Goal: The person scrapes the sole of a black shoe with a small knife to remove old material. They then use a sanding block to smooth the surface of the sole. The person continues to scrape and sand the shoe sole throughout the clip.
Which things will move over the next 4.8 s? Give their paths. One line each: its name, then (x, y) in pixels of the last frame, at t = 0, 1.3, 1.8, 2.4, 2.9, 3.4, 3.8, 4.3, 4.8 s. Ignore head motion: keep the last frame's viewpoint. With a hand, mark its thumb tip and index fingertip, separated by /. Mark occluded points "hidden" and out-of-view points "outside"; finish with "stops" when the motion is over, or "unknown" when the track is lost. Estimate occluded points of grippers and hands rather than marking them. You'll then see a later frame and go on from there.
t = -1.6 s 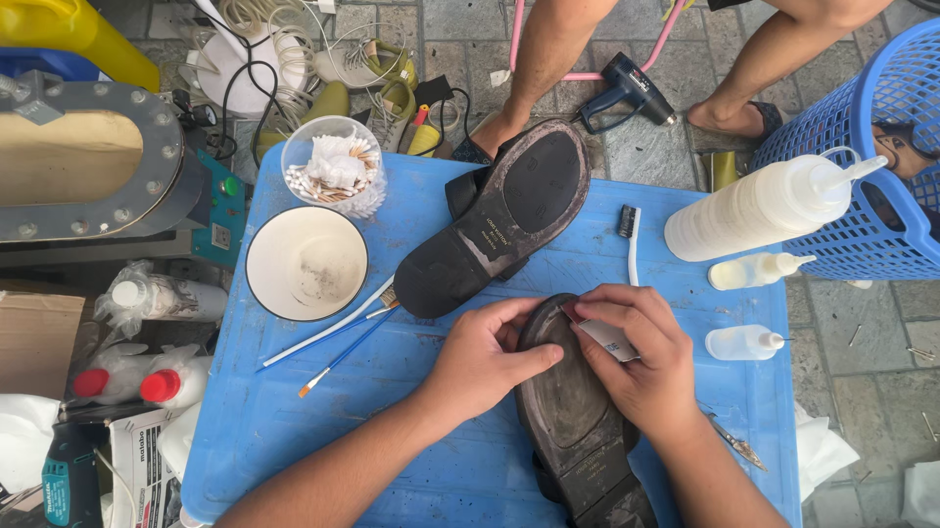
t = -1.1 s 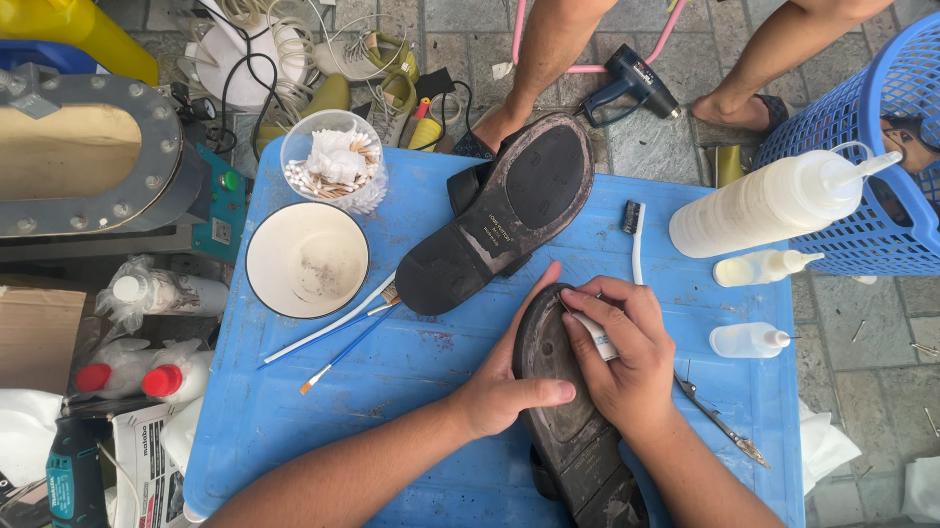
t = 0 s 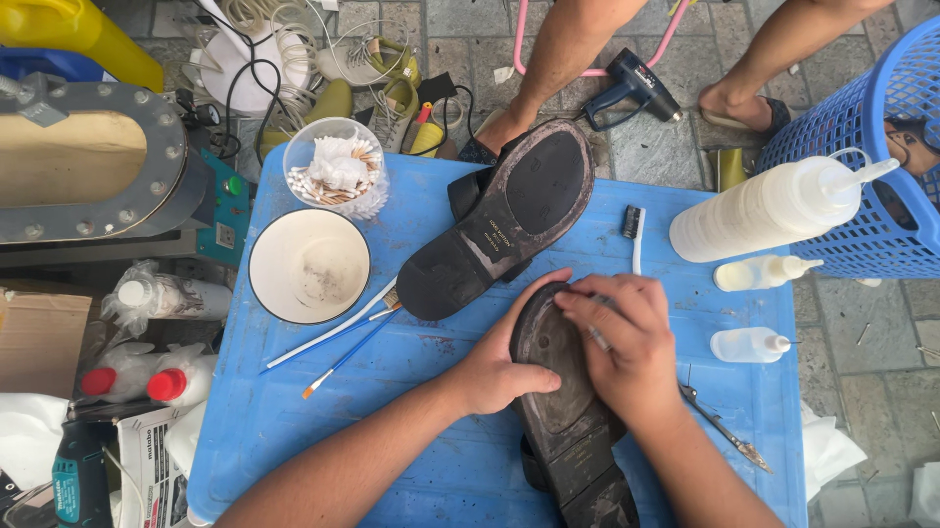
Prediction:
black sandal with worn, stripped sole: (573, 415) (569, 406) (579, 390) (571, 396) (570, 394) (578, 395) (586, 329) (567, 396) (568, 405)
small reddish-brown sandpaper piece: (595, 329) (597, 332) (611, 332) (603, 339) (604, 336) (614, 335) (605, 344) (594, 354) (606, 338)
left hand: (552, 383)/(567, 273) (560, 385)/(569, 277) (567, 380)/(580, 280) (565, 380)/(580, 280) (565, 379)/(578, 277) (569, 381)/(578, 284) (599, 357)/(604, 293) (565, 385)/(585, 283) (556, 382)/(574, 283)
right hand: (572, 316)/(562, 293) (583, 314)/(568, 297) (593, 316)/(578, 299) (584, 321)/(573, 304) (585, 318)/(573, 299) (592, 315)/(581, 301) (527, 317)/(512, 302) (574, 339)/(565, 322) (586, 330)/(574, 309)

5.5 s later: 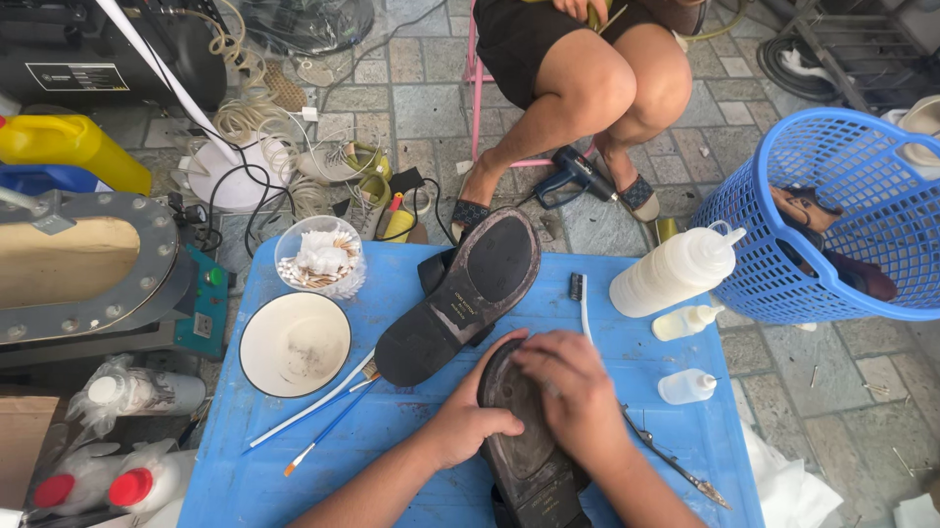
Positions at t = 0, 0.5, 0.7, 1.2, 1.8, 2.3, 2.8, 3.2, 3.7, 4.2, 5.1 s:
black sandal with worn, stripped sole: (532, 452) (526, 457) (527, 454) (528, 455) (524, 463) (526, 464) (532, 461) (529, 464) (533, 460) (517, 464) (524, 465)
small reddish-brown sandpaper piece: (546, 384) (534, 392) (541, 392) (550, 377) (533, 400) hidden hidden hidden hidden (596, 383) (575, 361)
left hand: (515, 428)/(524, 334) (512, 425)/(522, 332) (513, 427)/(524, 333) (511, 427)/(522, 333) (511, 430)/(526, 332) (513, 430)/(528, 332) (514, 430)/(527, 332) (514, 431)/(527, 332) (516, 437)/(530, 334) (509, 399)/(510, 331) (507, 368)/(506, 326)
right hand: (534, 376)/(521, 354) (530, 384)/(512, 363) (523, 383)/(513, 362) (542, 375)/(523, 356) (534, 389)/(512, 364) (544, 377)/(518, 354) (545, 370)/(520, 349) (536, 377)/(512, 356) (530, 387)/(507, 363) (604, 362)/(600, 345) (565, 365)/(566, 338)

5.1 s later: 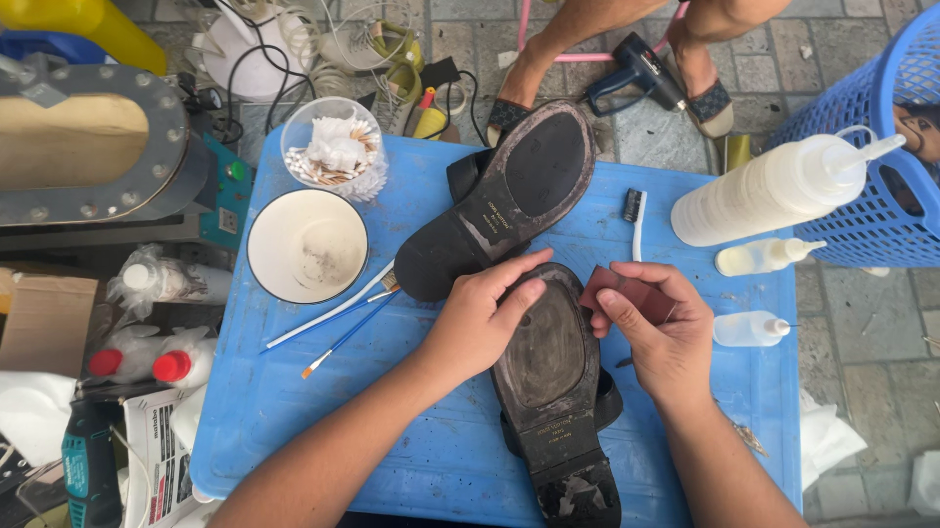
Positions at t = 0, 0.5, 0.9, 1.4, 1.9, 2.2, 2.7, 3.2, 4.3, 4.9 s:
black sandal with worn, stripped sole: (552, 396) (560, 398) (555, 398) (559, 405) (560, 403) (561, 404) (561, 405) (542, 374) (506, 330) (503, 341)
small reddish-brown sandpaper piece: (620, 295) (625, 300) (579, 351) (585, 335) (573, 377) (569, 378) (564, 349) (638, 318) (607, 393) (611, 395)
left hand: (543, 296)/(546, 251) (544, 319)/(552, 265) (534, 286)/(551, 261) (533, 289)/(549, 267) (533, 285)/(546, 265) (534, 286)/(547, 267) (536, 286)/(549, 269) (522, 275)/(531, 240) (457, 364)/(400, 295) (522, 375)/(490, 306)
right hand: (608, 298)/(613, 269) (627, 296)/(626, 278) (560, 357)/(570, 329) (564, 338)/(580, 320) (545, 364)/(562, 366) (546, 363)/(562, 364) (544, 345)/(561, 349) (633, 318)/(651, 293) (622, 344)/(589, 353) (626, 353)/(594, 348)

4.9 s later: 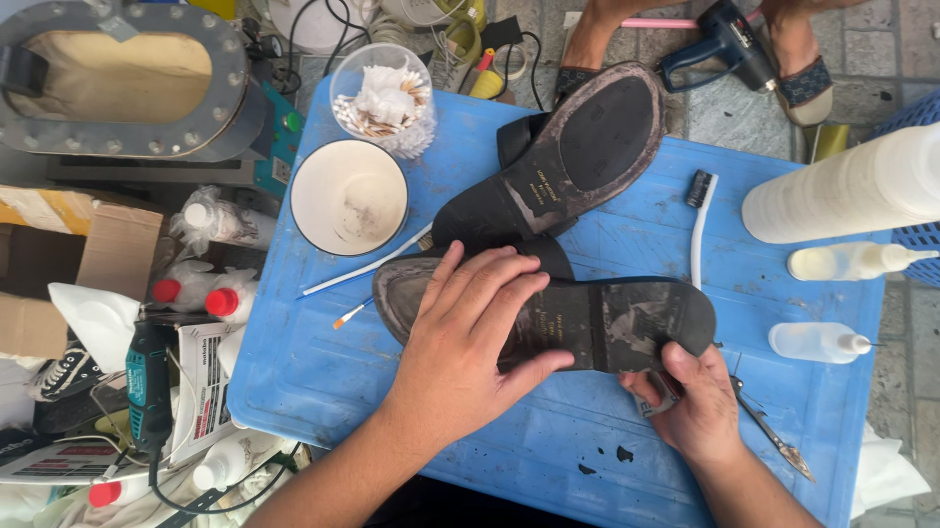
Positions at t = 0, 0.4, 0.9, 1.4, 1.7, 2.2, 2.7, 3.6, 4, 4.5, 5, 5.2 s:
black sandal with worn, stripped sole: (546, 320) (550, 320) (559, 305) (553, 333) (555, 322) (549, 333) (560, 328) (550, 384) (569, 385) (580, 383) stops
small reddish-brown sandpaper piece: (655, 392) (653, 392) (667, 387) (662, 391) (665, 392) (661, 394) (673, 388) (680, 363) (636, 326) (611, 284) (601, 290) (591, 305)
left hand: (564, 358)/(539, 281) (542, 329)/(538, 291) (592, 420)/(601, 388) (585, 326)/(577, 288) (593, 355)/(582, 284) (574, 309)/(579, 283) (527, 322)/(497, 262) (559, 278)/(567, 257) (530, 248)/(600, 230) (533, 234)/(606, 222) (531, 234)/(611, 243) (528, 234)/(608, 242)
right hand: (679, 350)/(643, 340) (682, 357)/(648, 331) (707, 340)/(656, 329) (695, 350)/(650, 338) (703, 342)/(656, 337) (694, 338)/(644, 339) (710, 334)/(661, 328) (656, 375)/(671, 322) (636, 323)/(638, 290) (592, 283)/(612, 270) (573, 279)/(590, 277) (563, 291)/(582, 287)

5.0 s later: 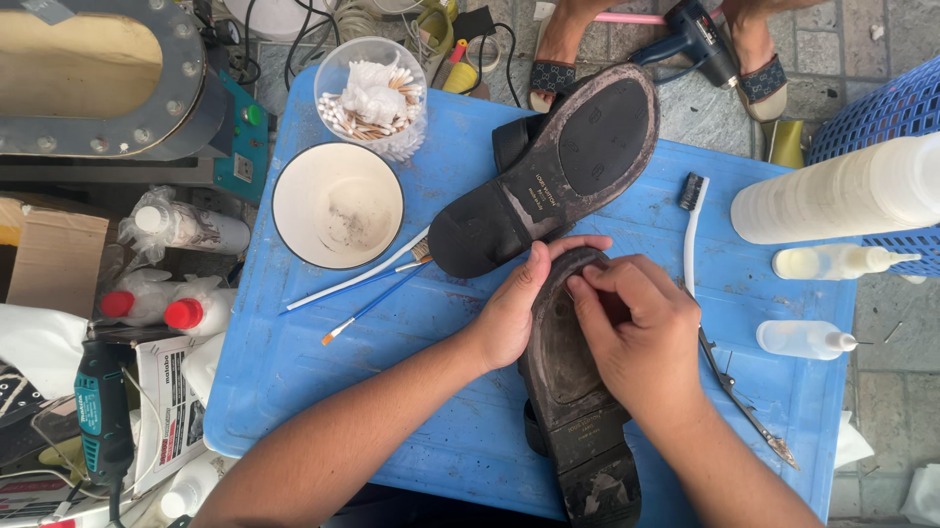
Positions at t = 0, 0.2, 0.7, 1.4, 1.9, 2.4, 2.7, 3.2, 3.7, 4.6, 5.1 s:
small reddish-brown sandpaper piece: (602, 296) (593, 312) (599, 299) (582, 317) (578, 331) (575, 376) (569, 343) (572, 369) (569, 378) (587, 323) (577, 377)
right hand: (573, 285)/(591, 283) (563, 298)/(583, 294) (574, 281)/(594, 284) (555, 313)/(574, 309) (552, 320)/(573, 322) (547, 362)/(564, 361) (549, 334)/(569, 333) (549, 356)/(567, 357) (546, 365)/(564, 367) (557, 312)/(574, 313) (555, 358)/(570, 357)

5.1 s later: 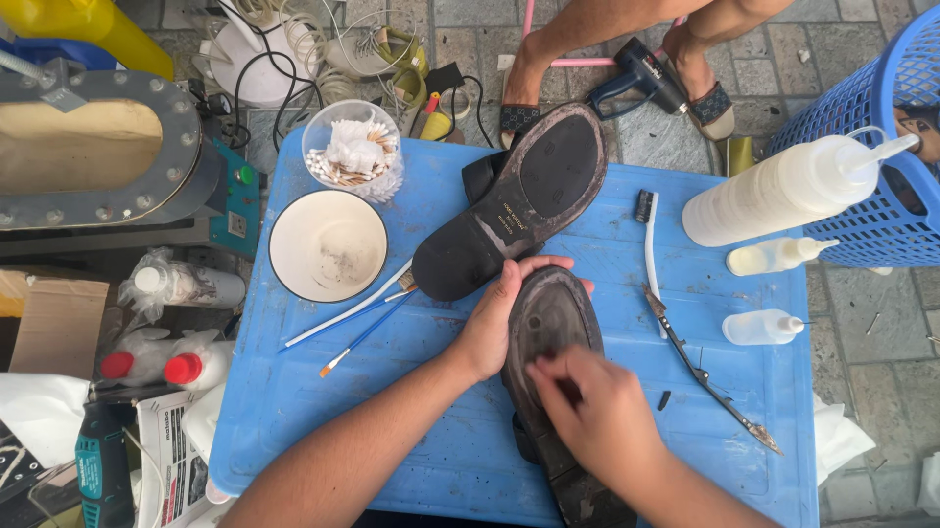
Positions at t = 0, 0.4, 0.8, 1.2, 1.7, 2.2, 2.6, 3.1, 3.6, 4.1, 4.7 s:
small reddish-brown sandpaper piece: (558, 381) (560, 388) (551, 370) (554, 357) (560, 394) (563, 357) (575, 334) (559, 351) (567, 349) (564, 350) (664, 314)
left hand: (504, 259)/(569, 263) (511, 260)/(568, 262) (514, 261)/(568, 264) (515, 259)/(568, 263) (519, 266)/(570, 265) (512, 265)/(567, 266) (516, 266)/(567, 264) (513, 257)/(567, 260) (513, 261)/(568, 261) (508, 261)/(569, 263) (523, 268)/(580, 264)
right hand: (537, 366)/(551, 363) (539, 379)/(552, 377) (531, 375)/(544, 372) (534, 361)/(546, 358) (541, 389)/(553, 386) (544, 362)/(559, 362) (554, 332)/(567, 337) (544, 340)/(552, 341) (547, 341)/(558, 340) (547, 344)/(556, 341) (664, 311)/(686, 278)

